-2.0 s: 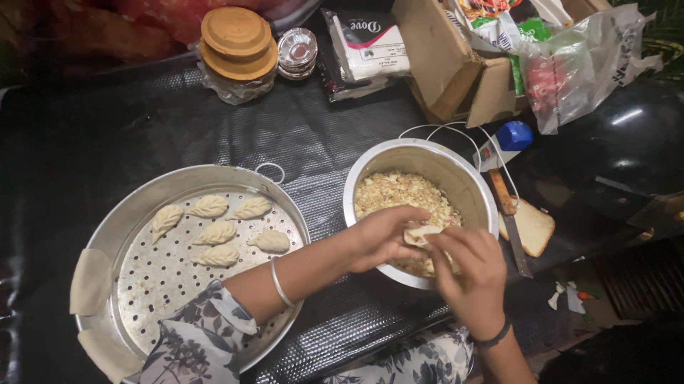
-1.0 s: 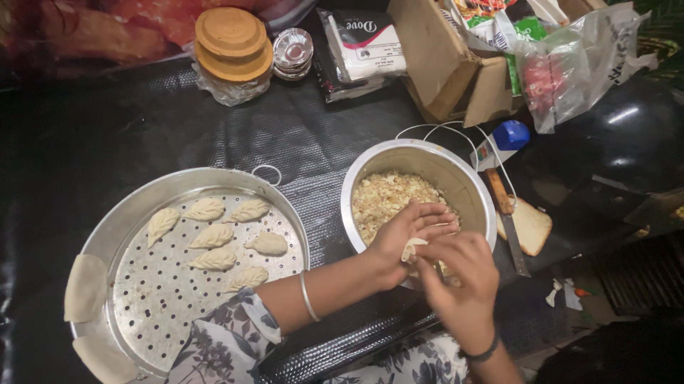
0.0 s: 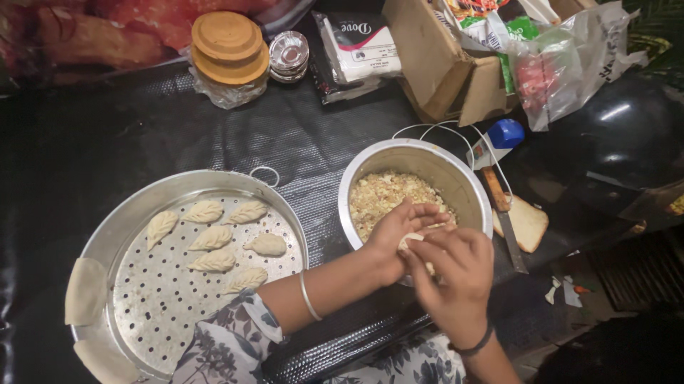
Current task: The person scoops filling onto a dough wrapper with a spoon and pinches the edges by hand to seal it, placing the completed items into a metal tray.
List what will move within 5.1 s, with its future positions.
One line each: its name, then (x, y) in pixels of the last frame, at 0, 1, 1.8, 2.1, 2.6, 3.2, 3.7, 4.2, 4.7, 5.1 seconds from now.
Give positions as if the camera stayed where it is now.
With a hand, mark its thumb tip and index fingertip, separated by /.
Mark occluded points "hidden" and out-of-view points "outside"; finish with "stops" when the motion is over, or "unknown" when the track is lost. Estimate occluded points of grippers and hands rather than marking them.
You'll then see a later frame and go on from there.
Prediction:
pleated dumpling: (413, 242) hidden (426, 235) (423, 238) (421, 233) (370, 249) (282, 288) (283, 295) stops
dumpling dough wrapper: (85, 291) (85, 291) (85, 291) (85, 291) (85, 291) (85, 291) (85, 291) (85, 291) (71, 293) (70, 286)
metal spoon: hidden hidden hidden hidden hidden hidden (410, 231) (396, 230) (398, 235) (401, 230)
left hand: (405, 198)/(434, 212) (409, 203)/(439, 220) (403, 199)/(444, 213) (390, 188)/(438, 201) (403, 182)/(452, 195) (375, 262)/(386, 242) (276, 301)/(275, 277) (182, 295)/(169, 259) (46, 284)/(71, 264) (50, 285)/(58, 290)
right hand: (410, 254)/(412, 242) (404, 264)/(405, 251) (399, 274)/(401, 221) (392, 290)/(398, 228) (425, 271)/(434, 239) (390, 268)/(385, 241) (413, 257)/(415, 240) (407, 254)/(408, 239) (408, 259)/(405, 250) (411, 253)/(410, 240)

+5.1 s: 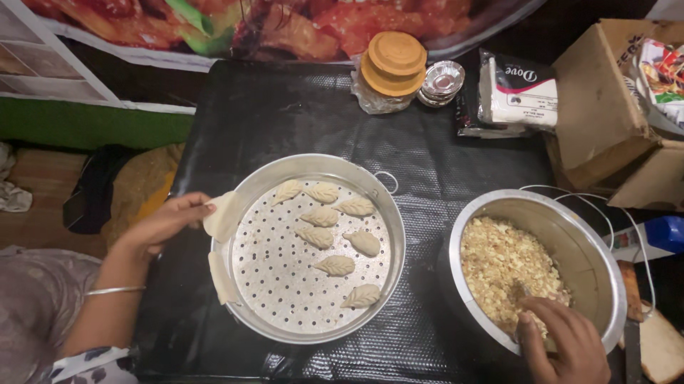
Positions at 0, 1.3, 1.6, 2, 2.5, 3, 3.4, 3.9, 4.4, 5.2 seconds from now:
dumpling dough wrapper: (221, 215) (556, 316) (536, 282) (522, 278) (521, 242) (518, 232) (518, 221) (512, 203) (498, 206) (529, 266)
metal spoon: (520, 291) hidden (543, 327) (530, 331) (551, 290) (536, 280) (542, 277) (552, 282) (548, 290) (604, 300)
left hand: (213, 209)/(215, 215) (542, 231)/(585, 288) (533, 259)/(551, 268) (538, 253)/(541, 272) (517, 221)/(528, 222) (510, 216)/(522, 215) (505, 205)/(518, 205) (499, 186)/(513, 186) (485, 185)/(503, 188) (514, 238)/(538, 247)
right hand: (522, 320)/(525, 306) (580, 329)/(582, 310) (565, 276)/(579, 258) (549, 334)/(533, 314) (543, 291)/(529, 294) (532, 279)/(510, 277) (533, 272)/(509, 272) (545, 277)/(520, 276) (552, 283)/(523, 284) (627, 309)/(603, 289)

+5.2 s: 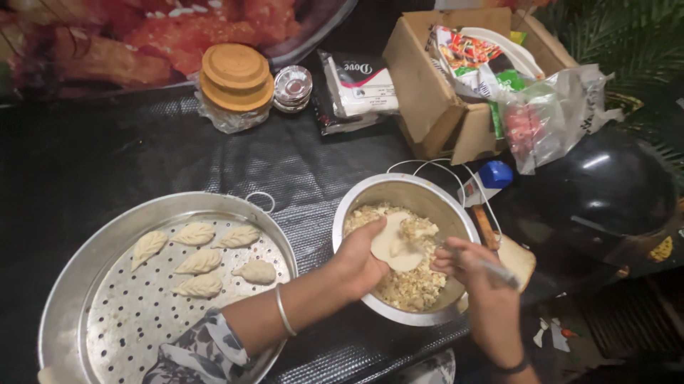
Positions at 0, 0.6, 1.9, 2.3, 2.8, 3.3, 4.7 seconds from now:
dumpling dough wrapper: (398, 241) (383, 223) (382, 227) (397, 243) (396, 247) (402, 288) (400, 258)
metal spoon: (454, 252) (441, 252) (456, 265) (422, 248) (442, 249) hidden (436, 305)
left hand: (382, 218)/(403, 219) (369, 205)/(392, 206) (373, 213)/(387, 208) (384, 223)/(404, 223) (380, 226)/(403, 224) (393, 274)/(416, 264) (406, 251)/(413, 242)
right hand: (469, 254)/(452, 242) (464, 276)/(465, 261) (474, 261)/(464, 253) (437, 276)/(440, 268) (457, 269)/(463, 262) (450, 307)/(443, 280) (430, 283)/(427, 265)

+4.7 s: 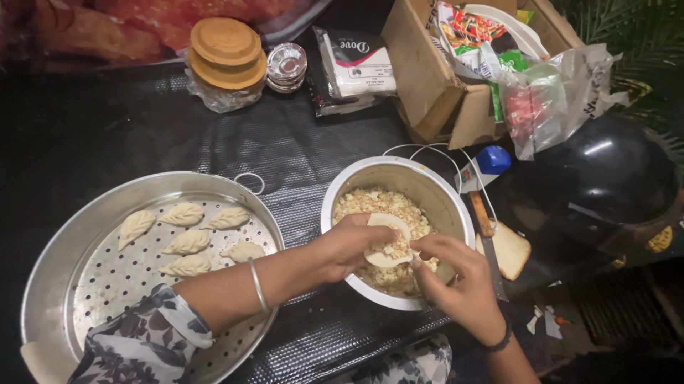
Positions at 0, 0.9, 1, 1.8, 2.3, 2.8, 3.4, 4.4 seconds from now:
dumpling dough wrapper: (389, 241) (399, 246) (398, 244) (395, 242) (398, 246) (397, 244) (405, 251) (404, 252)
left hand: (395, 234)/(403, 226) (407, 256)/(414, 238) (408, 256)/(414, 239) (402, 241)/(409, 233) (405, 246)/(411, 230) (394, 233)/(412, 230) (406, 248)/(424, 237) (394, 255)/(417, 211)

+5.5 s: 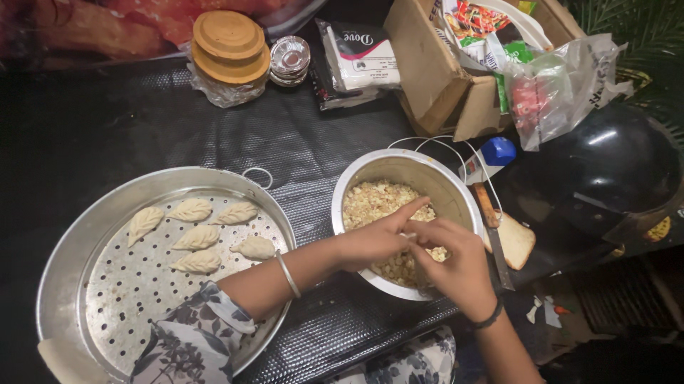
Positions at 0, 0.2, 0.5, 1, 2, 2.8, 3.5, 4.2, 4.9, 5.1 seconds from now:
dumpling dough wrapper: (407, 237) (405, 235) (408, 230) (389, 236) (389, 236) (395, 247) (400, 257) (404, 258) (389, 234) (385, 228)
left hand: (412, 243)/(425, 199) (409, 226)/(414, 197) (407, 205)/(421, 202) (394, 185)/(425, 213) (387, 178)/(423, 207) (364, 174)/(410, 193) (367, 177)/(392, 188) (409, 202)/(416, 217) (373, 177)/(405, 194) (360, 176)/(396, 183)
right hand: (414, 249)/(410, 229) (409, 246)/(410, 237) (411, 254)/(401, 235) (392, 248)/(391, 237) (386, 247)/(389, 235) (373, 269)/(374, 239) (415, 258)/(402, 243) (419, 259)/(410, 250) (372, 256)/(376, 211) (356, 272)/(367, 221)

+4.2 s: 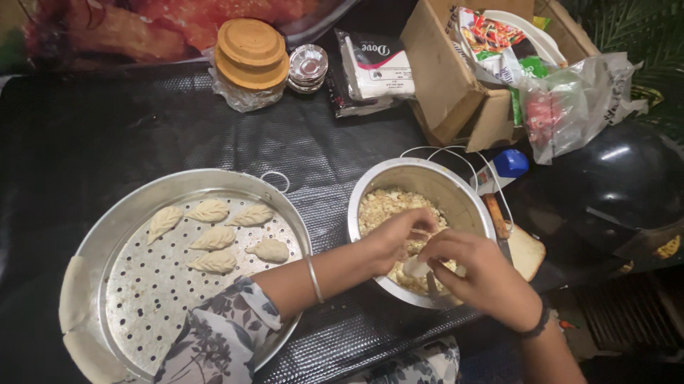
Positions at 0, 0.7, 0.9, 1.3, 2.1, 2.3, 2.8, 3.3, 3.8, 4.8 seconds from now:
dumpling dough wrapper: (417, 267) (402, 242) (399, 236) (406, 246) (414, 250) (415, 260) (262, 263) (244, 326) (244, 339) (234, 337)
metal spoon: (432, 285) hidden hidden hidden hidden hidden (422, 278) (424, 274) (420, 274) (427, 269)
dumpling dough wrapper: (92, 357) (92, 357) (92, 357) (92, 357) (92, 357) (92, 357) (92, 357) (92, 357) (92, 357) (66, 357)
left hand: (423, 211)/(429, 227) (388, 185)/(419, 203) (376, 184)/(411, 192) (375, 185)/(404, 190) (399, 190)/(449, 206) (413, 243)/(429, 249) (265, 276)/(270, 257) (245, 337)/(242, 317) (234, 339)/(236, 315) (57, 361)/(63, 351)
right hand: (434, 269)/(425, 259) (387, 263)/(393, 218) (372, 278)/(384, 228) (373, 299)/(386, 240) (421, 272)/(429, 240) (425, 275)/(425, 248) (424, 264)/(423, 252) (418, 265)/(416, 253) (417, 265)/(414, 254) (434, 256)/(433, 248)

